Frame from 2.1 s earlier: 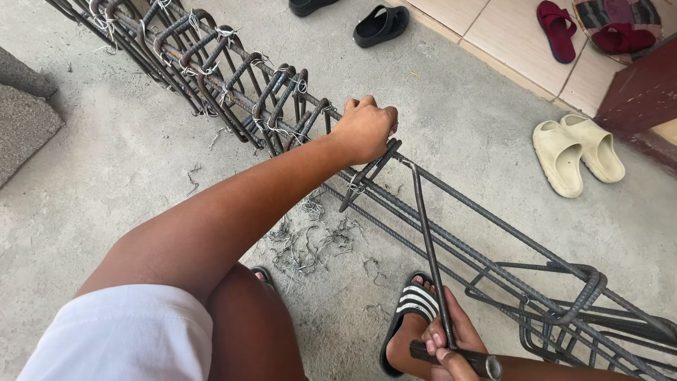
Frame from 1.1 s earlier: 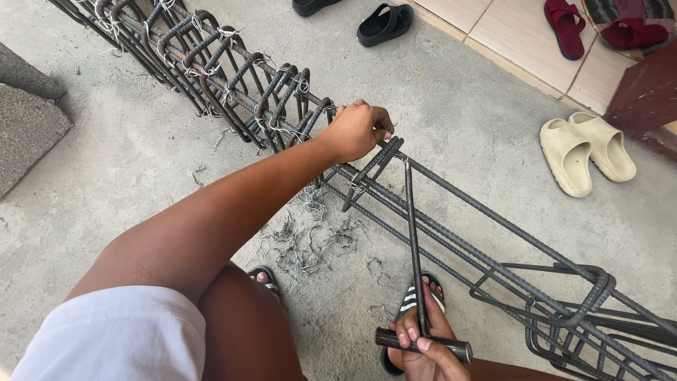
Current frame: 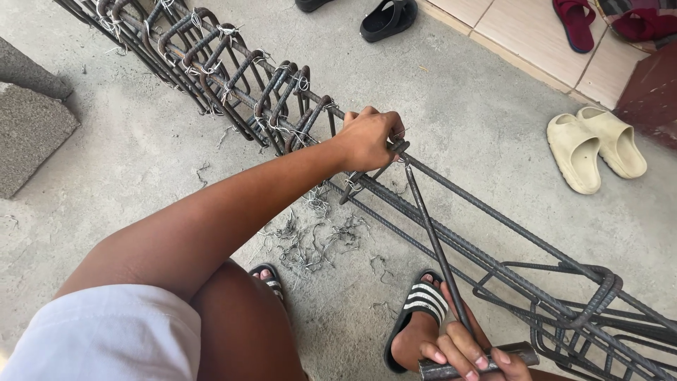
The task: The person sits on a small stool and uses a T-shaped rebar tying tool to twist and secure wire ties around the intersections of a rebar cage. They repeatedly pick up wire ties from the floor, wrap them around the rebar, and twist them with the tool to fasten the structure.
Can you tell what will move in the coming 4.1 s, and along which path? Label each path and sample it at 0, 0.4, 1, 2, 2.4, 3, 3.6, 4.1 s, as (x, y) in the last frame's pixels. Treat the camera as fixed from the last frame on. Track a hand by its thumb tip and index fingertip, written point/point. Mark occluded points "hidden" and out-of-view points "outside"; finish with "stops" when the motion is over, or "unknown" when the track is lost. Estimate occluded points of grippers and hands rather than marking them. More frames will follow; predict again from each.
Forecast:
T-shaped metal rebar tying tool: (447, 277) (457, 275) (459, 267) (458, 231) (450, 238) (410, 245) (431, 239) (487, 195)
left hand: (397, 159)/(397, 140) (390, 150)/(394, 144) (393, 153)/(396, 146) (388, 152)/(392, 148) (394, 147)/(390, 144) (389, 139)/(394, 141) stops
right hand: (506, 359)/(453, 286) (513, 353)/(460, 291) (517, 340)/(455, 277) (476, 303)/(456, 237) (467, 320)/(452, 254) (388, 308)/(415, 254) (425, 313)/(438, 244) (538, 263)/(495, 196)

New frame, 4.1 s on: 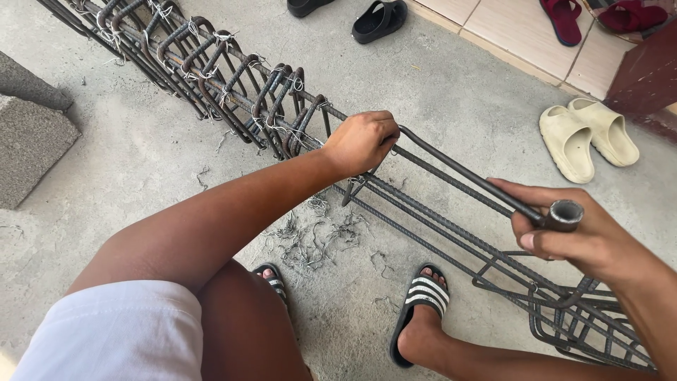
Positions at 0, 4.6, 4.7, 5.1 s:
T-shaped metal rebar tying tool: (482, 184) (274, 148) (286, 178) (346, 219)
left hand: (390, 136)/(390, 138) (376, 190)/(359, 209) (374, 191)/(359, 208) (378, 188)/(358, 210)
right hand: (534, 247)/(490, 185) (250, 180)/(242, 140) (250, 229)/(242, 185) (342, 285)/(330, 240)

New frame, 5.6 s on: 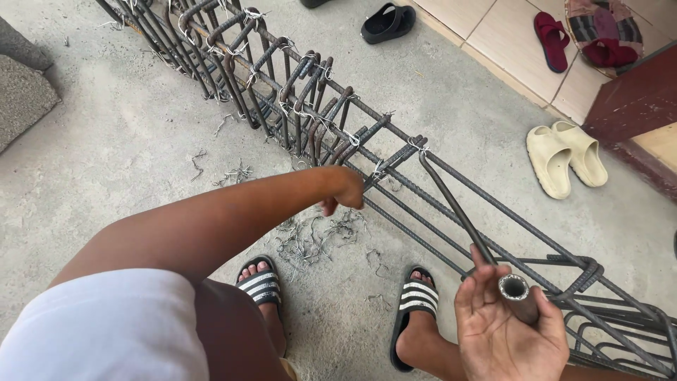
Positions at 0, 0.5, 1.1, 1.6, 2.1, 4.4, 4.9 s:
T-shaped metal rebar tying tool: (471, 231) (453, 239) (475, 237) (461, 238) (529, 173) (457, 32) (472, 218)
left hand: (361, 208)/(345, 203) (397, 169)/(429, 142) (400, 154)/(410, 147) (401, 164)/(414, 135) (399, 158)/(408, 133) (396, 166)/(405, 135) (478, 211)/(471, 200)
right hand: (539, 290)/(481, 257) (504, 301)/(452, 262) (565, 281)/(479, 256) (477, 292)/(457, 249) (600, 158)/(585, 156) outside (480, 147)/(458, 135)

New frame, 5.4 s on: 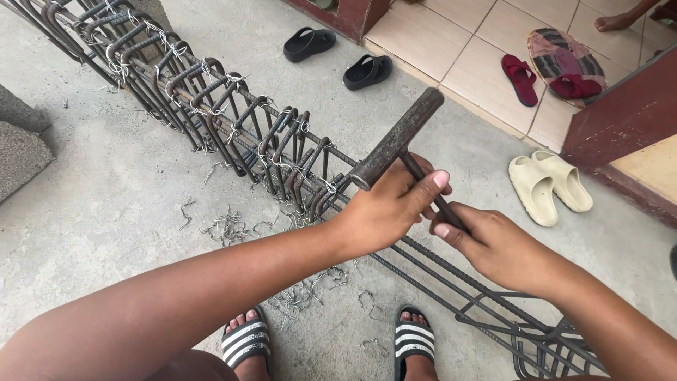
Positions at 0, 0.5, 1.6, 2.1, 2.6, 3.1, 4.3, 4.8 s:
T-shaped metal rebar tying tool: (432, 190) (475, 178) (472, 206) (505, 172) (462, 209) (471, 199) (521, 190) (444, 238)
left hand: (438, 178)/(436, 191) (353, 237)/(342, 230) (357, 230)/(344, 246) (357, 230)/(343, 249) (357, 231)/(342, 245) (358, 231)/(342, 247) (362, 237)/(349, 240) (357, 234)/(346, 237)
right hand: (443, 226)/(450, 232) (486, 205)/(498, 212) (489, 216)/(492, 214) (499, 202)/(503, 207) (483, 222)/(489, 224) (479, 214)/(482, 219) (515, 200)/(485, 205) (454, 236)/(440, 248)

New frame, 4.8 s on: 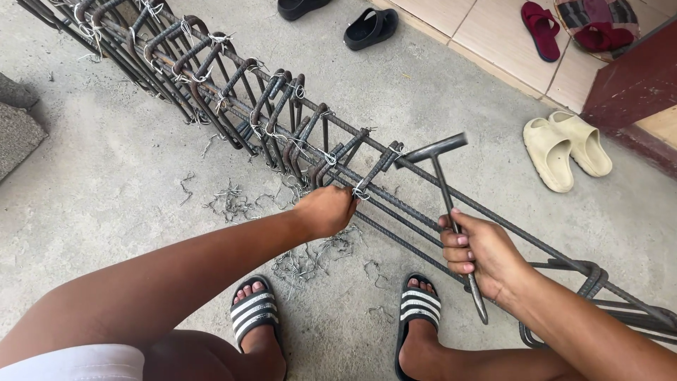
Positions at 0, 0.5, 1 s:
T-shaped metal rebar tying tool: (450, 210) (474, 182) (445, 150)
right hand: (461, 207)/(445, 220) (468, 183)/(469, 199) (457, 171)/(451, 158)

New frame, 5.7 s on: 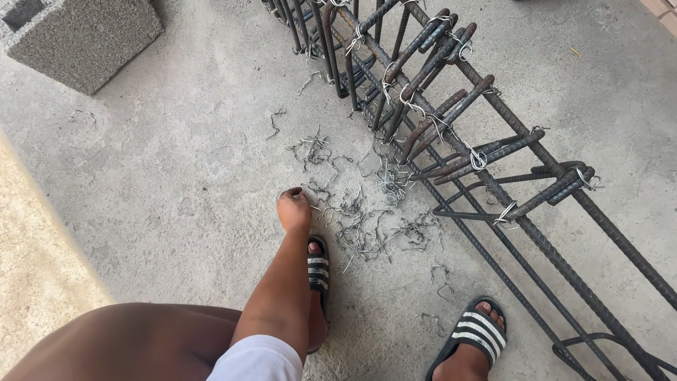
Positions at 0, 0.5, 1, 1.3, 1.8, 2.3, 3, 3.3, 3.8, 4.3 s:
T-shaped metal rebar tying tool: hidden hidden (621, 287) (594, 335) (605, 360) outside outside outside outside outside
short bent silver wire tie: (306, 197) (304, 191) (323, 189) (356, 209) (401, 233) (429, 258) (445, 291) (447, 293) (465, 338) (451, 271)
left hand: (303, 196)/(303, 194) (301, 187)/(301, 187) (317, 180)/(318, 178) (349, 195)/(356, 197) (392, 214)/(399, 217) (391, 218)/(431, 251) (442, 263)/(410, 293) (461, 265)/(454, 293) (505, 318)/(471, 331) (461, 252)/(479, 244)

